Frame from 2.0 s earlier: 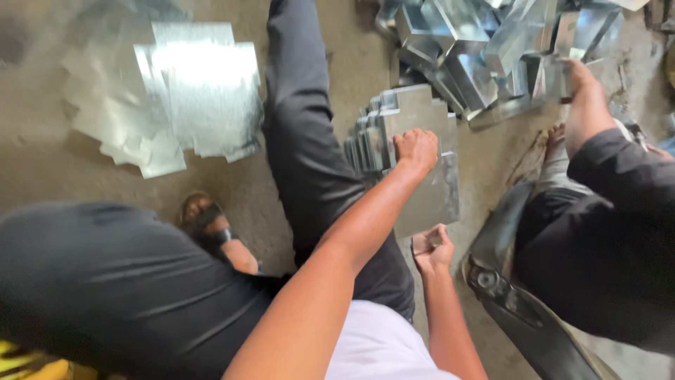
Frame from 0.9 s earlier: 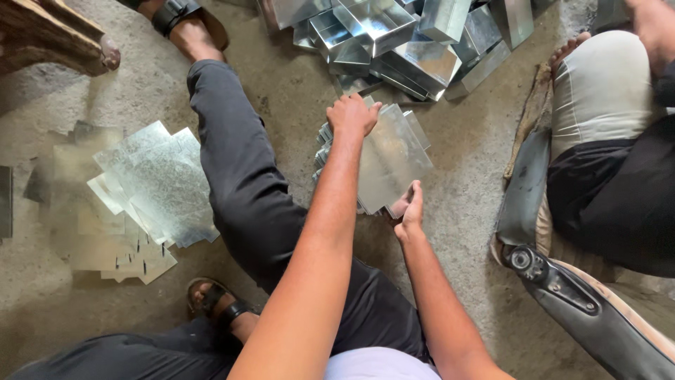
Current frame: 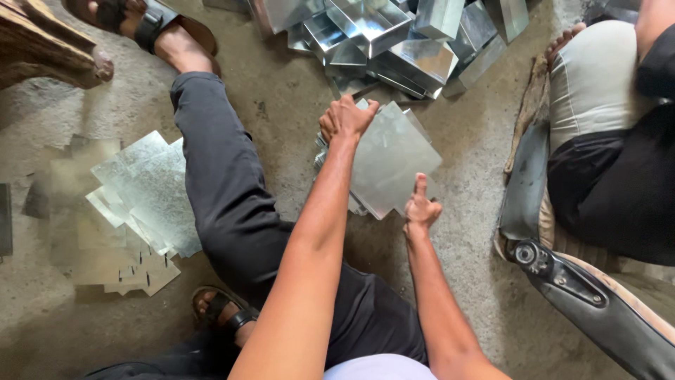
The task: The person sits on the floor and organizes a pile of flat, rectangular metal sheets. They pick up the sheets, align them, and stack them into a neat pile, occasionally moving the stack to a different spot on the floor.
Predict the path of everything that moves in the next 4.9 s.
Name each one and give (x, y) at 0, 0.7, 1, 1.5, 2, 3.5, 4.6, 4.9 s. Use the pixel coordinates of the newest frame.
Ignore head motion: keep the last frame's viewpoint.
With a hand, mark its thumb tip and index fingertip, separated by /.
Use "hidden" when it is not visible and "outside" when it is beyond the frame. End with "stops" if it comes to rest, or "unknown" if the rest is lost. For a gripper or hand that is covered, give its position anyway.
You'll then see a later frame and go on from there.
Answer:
thick stack of notched metal sheets: (388, 158) (402, 161) (389, 165) (369, 172) (385, 169) stops
left hand: (371, 102)/(354, 107) (367, 97)/(366, 99) (350, 100)/(361, 100) (334, 105)/(353, 108) (348, 98)/(363, 103) (363, 112)/(372, 92) (364, 113)/(372, 98) (364, 113)/(372, 99)
right hand: (421, 174)/(412, 198) (414, 202)/(434, 201) (395, 208)/(418, 207) (385, 206)/(401, 199) stops

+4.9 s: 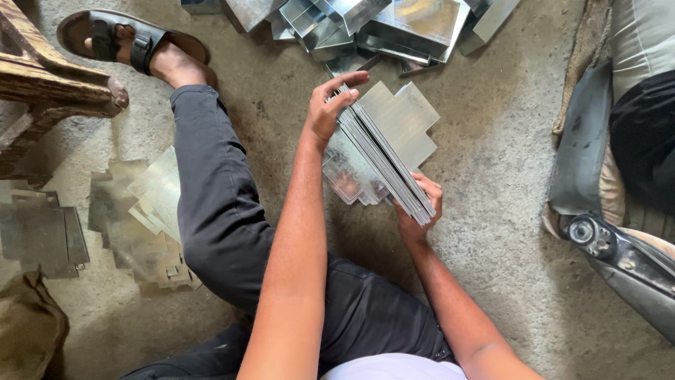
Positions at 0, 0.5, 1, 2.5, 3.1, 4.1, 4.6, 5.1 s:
thick stack of notched metal sheets: (385, 155) (385, 155) (386, 154) (392, 154) (393, 154) (393, 153) (394, 156) (413, 140)
left hand: (353, 96)/(363, 75) (352, 96)/(364, 76) (353, 95)/(364, 75) (352, 97)/(363, 78) (354, 98)/(363, 79) (355, 98)/(365, 79) (349, 89)/(359, 96) (341, 58)/(359, 80)
right hand: (392, 196)/(416, 183) (394, 196)/(417, 183) (393, 200)/(417, 184) (394, 202)/(419, 184) (395, 203)/(420, 184) (395, 203)/(420, 183) (395, 204)/(420, 187) (422, 186)/(448, 177)

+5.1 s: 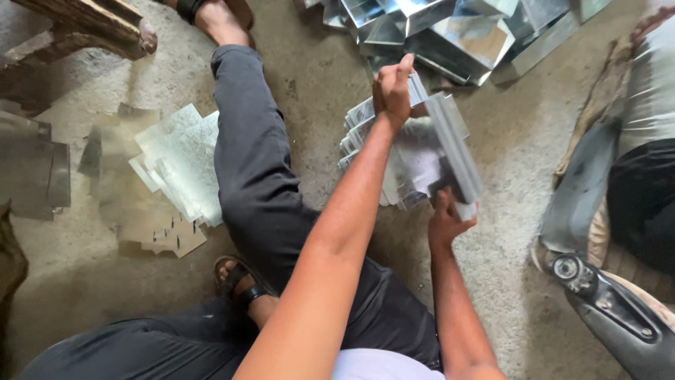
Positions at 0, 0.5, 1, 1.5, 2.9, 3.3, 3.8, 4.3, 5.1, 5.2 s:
thick stack of notched metal sheets: (438, 150) (427, 167) (401, 150) (398, 152) hidden hidden hidden hidden hidden hidden
thin stack of notched metal sheets: (185, 164) (185, 164) (185, 164) (185, 164) (193, 163) (196, 160) (195, 167) (203, 177) (223, 142) (229, 143)
left hand: (407, 54)/(412, 80) (412, 89)/(401, 111) (397, 92)/(373, 78) (397, 83)/(375, 67) (107, 161)/(50, 155) (94, 145)/(69, 150) (154, 177)/(135, 172) (163, 201)/(149, 202) (217, 167)/(207, 165) (221, 169)/(212, 170)
right hand: (444, 192)/(468, 189) (455, 201)/(443, 199) (457, 198)/(463, 194) (449, 180)/(437, 177) (214, 191)/(205, 160) (212, 192)/(199, 160) (203, 194)/(203, 158) (208, 187)/(205, 156) (226, 141)/(234, 128) (232, 142)/(239, 129)

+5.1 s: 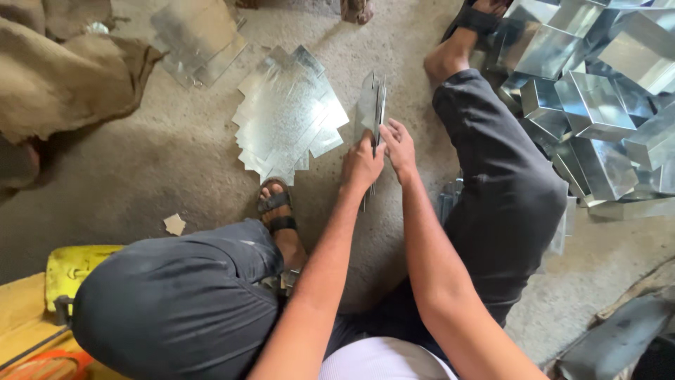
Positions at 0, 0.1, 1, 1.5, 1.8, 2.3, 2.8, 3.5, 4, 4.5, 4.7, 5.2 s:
thin stack of notched metal sheets: (376, 125) (376, 128) (369, 136) (368, 139) (372, 140) (374, 139) (386, 137) (393, 147) stops
notched flat metal sheet: hidden hidden hidden hidden hidden (314, 140) (322, 141) (322, 141) (322, 141) (323, 146) (320, 149) (336, 152)
left hand: (383, 144)/(373, 136) (383, 148)/(371, 142) (342, 148)/(322, 131) (341, 151)/(317, 133) (339, 152)/(320, 135) (338, 148)/(318, 135) (371, 130)/(354, 119) (352, 144)/(347, 139) (390, 143)/(386, 127) (309, 152)/(287, 143) (310, 159)/(288, 154) (316, 148)/(306, 158)
right hand: (385, 127)/(389, 120) (384, 130)/(390, 123) (398, 138)/(409, 120) (402, 129)/(402, 126) (405, 131)/(412, 120) (403, 135)/(404, 128) (401, 134)/(407, 127) (400, 134)/(402, 133) (402, 133)/(400, 131) (392, 143)/(399, 130) stops

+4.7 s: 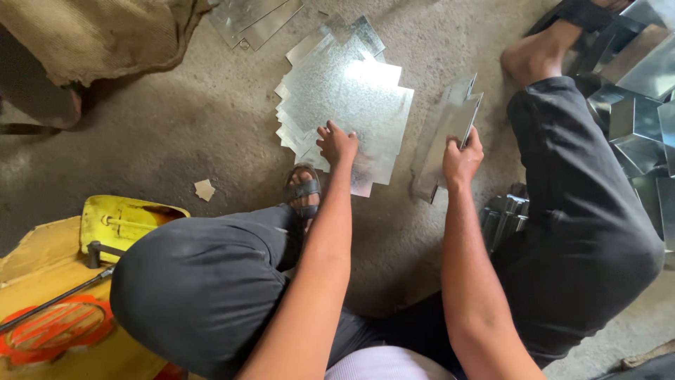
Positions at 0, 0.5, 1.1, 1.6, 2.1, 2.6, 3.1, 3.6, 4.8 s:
thin stack of notched metal sheets: (448, 137) (450, 133) (448, 132) (447, 125) (441, 128) (442, 134) (442, 133) (441, 135) (427, 121)
notched flat metal sheet: (369, 127) (384, 132) (404, 132) (433, 123) (420, 125) (419, 127) (413, 126) (418, 131) hidden
left hand: (353, 135)/(330, 125) (361, 123)/(348, 132) (396, 135)/(389, 130) (440, 149)/(417, 130) (420, 146)/(405, 134) (407, 142)/(403, 127) (400, 121)/(391, 130) (404, 128)/(395, 120) (327, 65)/(305, 20)
right hand: (453, 136)/(459, 124) (452, 136)/(461, 123) (449, 131)/(459, 119) (433, 120)/(450, 118) (447, 121)/(454, 114) (442, 127)/(455, 118) (443, 127)/(455, 119) (444, 128)/(452, 123) (430, 129)/(442, 111)

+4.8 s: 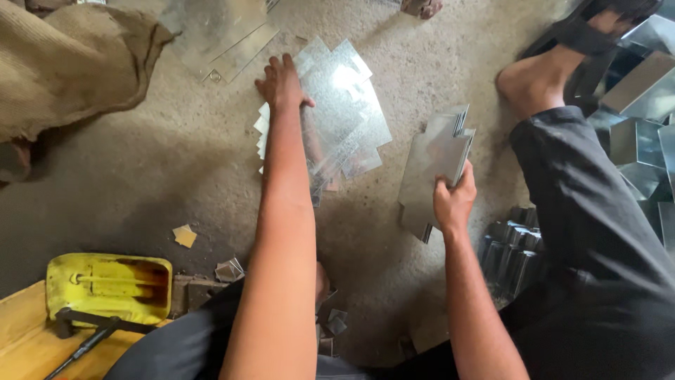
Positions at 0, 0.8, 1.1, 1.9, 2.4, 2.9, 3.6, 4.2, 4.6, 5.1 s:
thin stack of notched metal sheets: (438, 169) (446, 175) (457, 169) (452, 172) (453, 174) (439, 177) (445, 180) (449, 177) (454, 192) (674, 366)
notched flat metal sheet: (329, 111) (368, 133) (435, 172) (426, 168) (432, 168) hidden hidden hidden hidden hidden
left hand: (312, 105)/(283, 58) (364, 139)/(357, 138) (427, 164)/(411, 172) (429, 172)/(414, 179) (432, 168)/(424, 175) (432, 182)/(434, 177) (413, 211)/(403, 224) (427, 218)/(443, 221) (402, 214)/(415, 206) (565, 315)/(523, 281)
right hand: (442, 178)/(453, 158) (451, 180)/(463, 156) (452, 171)/(464, 154) (452, 173)/(464, 156) (452, 171)/(462, 158) (459, 162)/(444, 159) (461, 124)/(471, 113) (452, 130)/(459, 121) (497, 177)/(515, 168) outside

